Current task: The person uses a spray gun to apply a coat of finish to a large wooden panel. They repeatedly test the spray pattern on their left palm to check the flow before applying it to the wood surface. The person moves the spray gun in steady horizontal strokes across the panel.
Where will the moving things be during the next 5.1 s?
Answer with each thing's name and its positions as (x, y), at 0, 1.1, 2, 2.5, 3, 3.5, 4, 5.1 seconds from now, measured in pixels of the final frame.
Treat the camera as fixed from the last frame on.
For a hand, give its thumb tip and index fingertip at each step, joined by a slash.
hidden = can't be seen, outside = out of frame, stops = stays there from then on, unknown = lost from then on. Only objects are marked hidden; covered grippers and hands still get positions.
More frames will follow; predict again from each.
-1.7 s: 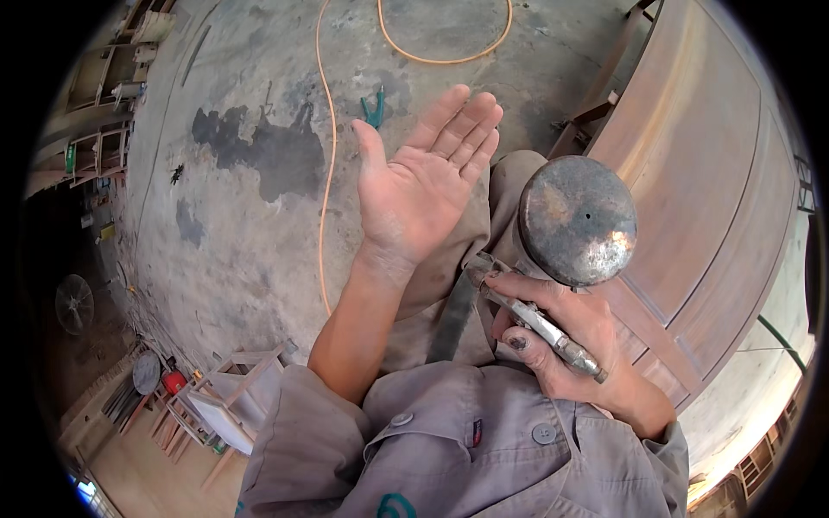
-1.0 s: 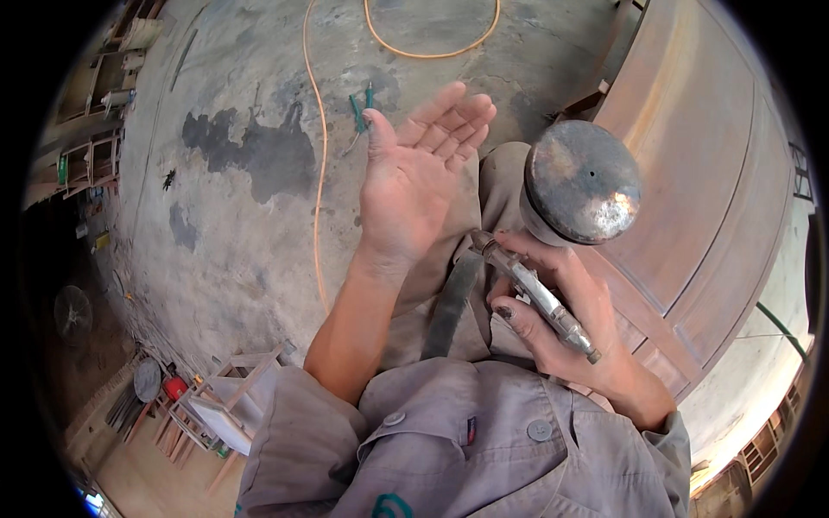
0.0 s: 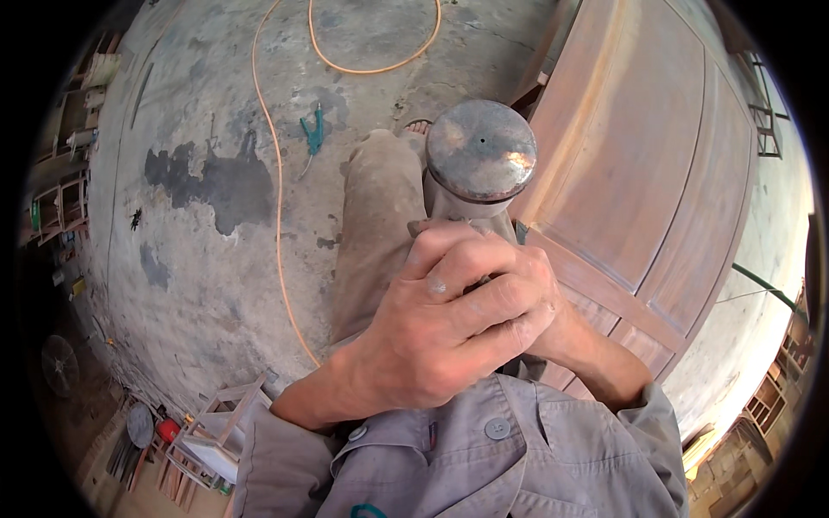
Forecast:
metal spray gun with paint cup: (474, 210) (468, 299) (472, 291) (471, 296) (476, 294) (472, 292) (478, 261) (490, 273)
left hand: (543, 340)/(556, 283) (274, 149)/(385, 89) unknown
right hand: (456, 301)/(456, 258) (442, 319)/(431, 267) (448, 306)/(435, 260) (443, 317)/(436, 269) (451, 308)/(440, 263) (448, 302)/(433, 260) (452, 288)/(444, 231) (463, 296)/(461, 246)

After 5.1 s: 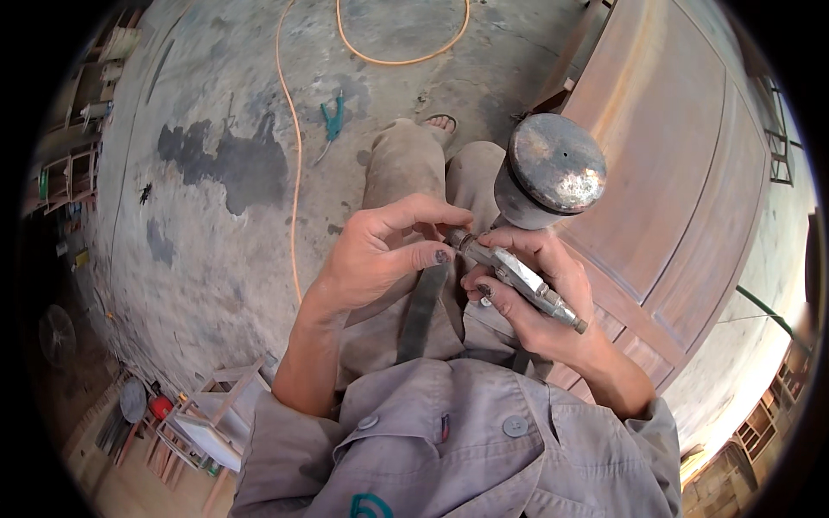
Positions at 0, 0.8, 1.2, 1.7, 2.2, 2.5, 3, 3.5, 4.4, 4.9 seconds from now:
metal spray gun with paint cup: (513, 265) (512, 268) (492, 303) (486, 314) (496, 294) (477, 319) (490, 297) (492, 321) (638, 296) (626, 269)
left hand: (451, 259)/(464, 220) (448, 247)/(466, 231) (307, 151)/(438, 120) (303, 149)/(429, 109) (302, 153)/(403, 109) (295, 152)/(401, 105) unknown
right hand: (484, 287)/(487, 237) (488, 291)/(488, 244) (464, 320)/(464, 272) (455, 335)/(455, 281) (472, 313)/(465, 267) (452, 345)/(445, 294) (466, 322)/(463, 272) (458, 343)/(451, 294) (628, 297)/(628, 275) (617, 271)/(616, 252)

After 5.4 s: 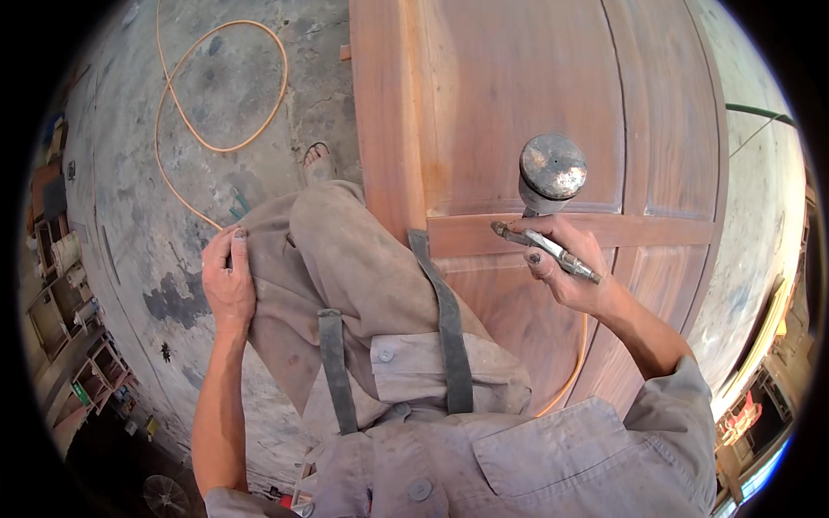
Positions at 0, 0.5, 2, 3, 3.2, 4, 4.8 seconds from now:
metal spray gun with paint cup: (539, 238) (544, 191) (546, 146) (547, 166) (549, 197) (528, 218) (523, 234)
right hand: (527, 252)/(518, 226) (532, 203)/(519, 183) (534, 157)/(522, 141) (536, 177)/(523, 156) (537, 210)/(527, 188) (519, 232)/(508, 205) (513, 249)/(504, 222)

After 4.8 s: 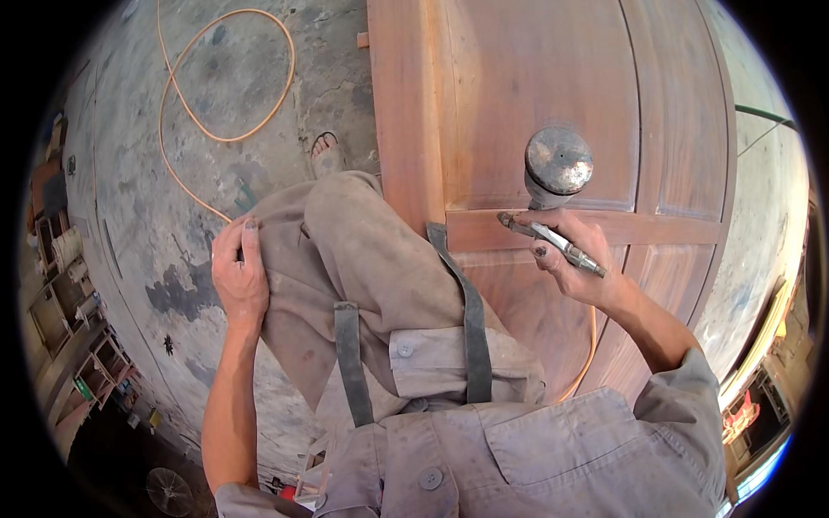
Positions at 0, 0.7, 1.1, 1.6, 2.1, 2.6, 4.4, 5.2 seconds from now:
metal spray gun with paint cup: (545, 232) (551, 232) (540, 230) (539, 233) (543, 177) (532, 138) (540, 179) (414, 164)
right hand: (536, 246)/(525, 218) (543, 249)/(532, 226) (534, 244)/(520, 224) (534, 246)/(520, 225) (531, 187)/(520, 172) (517, 146)/(507, 130) (525, 186)/(519, 169) (416, 236)/(386, 189)

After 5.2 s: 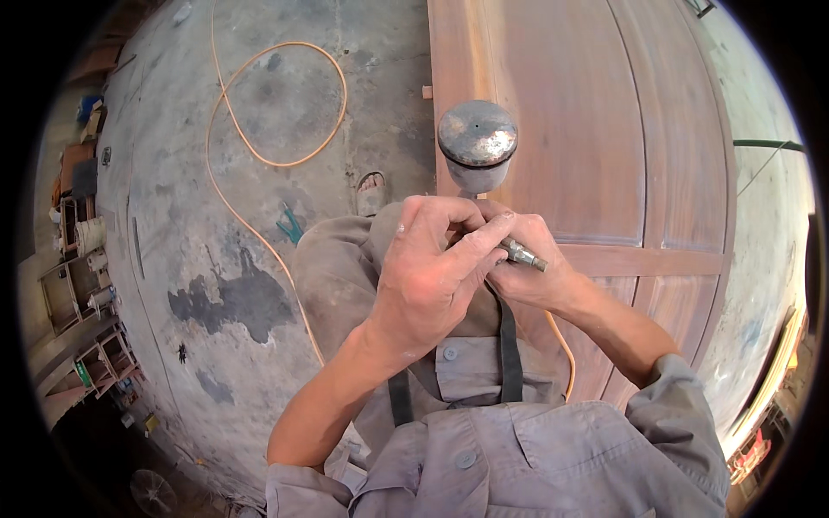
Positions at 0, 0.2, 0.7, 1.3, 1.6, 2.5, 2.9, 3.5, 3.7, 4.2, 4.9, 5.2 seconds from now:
metal spray gun with paint cup: (482, 194) (461, 230) (461, 238) (452, 259) (423, 287) (413, 311) (412, 314) (411, 311) stops
left hand: (490, 254)/(507, 213) (427, 242)/(433, 198) (377, 254)/(379, 213) (388, 271)/(393, 240) (242, 237)/(321, 176) unknown
right hand: (473, 251)/(455, 213) (456, 256)/(433, 210) (442, 266)/(427, 228) (432, 285)/(415, 252) (406, 312)/(390, 277) (401, 330)/(376, 299) (401, 333)/(376, 303) (400, 330)/(375, 301) (400, 330)/(375, 302) (400, 328)/(375, 299) (397, 327)/(370, 296) (397, 325)/(368, 292)

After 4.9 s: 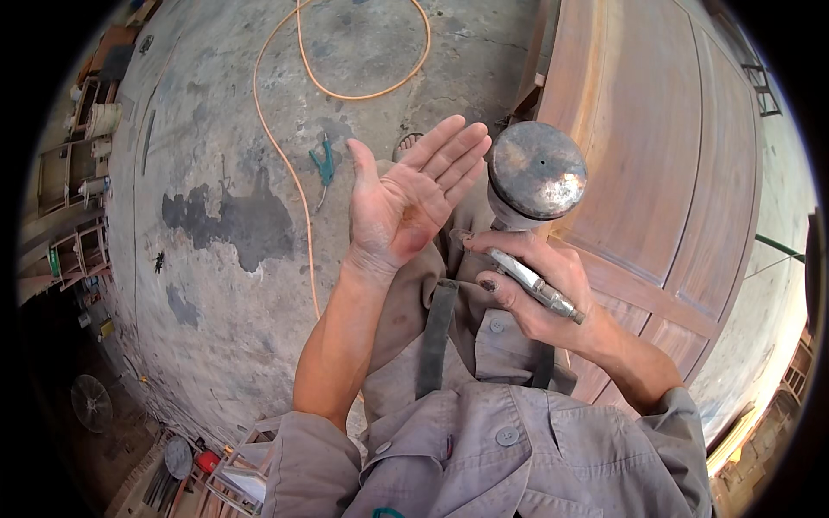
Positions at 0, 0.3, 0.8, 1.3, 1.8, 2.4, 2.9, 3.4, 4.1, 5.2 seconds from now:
metal spray gun with paint cup: (513, 265) (516, 264) (503, 208) (500, 214) (492, 220) (496, 330) (483, 314) (481, 316) (494, 315) (643, 247)
left hand: (349, 132)/(467, 123) (349, 136)/(463, 122) (513, 291)/(533, 270) (520, 307)/(541, 286) (555, 341)/(565, 311) (275, 173)/(384, 112) (313, 168)/(430, 127) (321, 169)/(424, 136) (327, 172)/(437, 141) (393, 160)/(380, 161)
right hand: (486, 281)/(477, 238) (487, 280)/(478, 234) (494, 288)/(471, 224) (490, 296)/(482, 250) (481, 300)/(475, 264) (472, 347)/(445, 300) (459, 335)/(436, 284) (455, 339)/(435, 286) (469, 336)/(448, 290) (633, 247)/(625, 229)

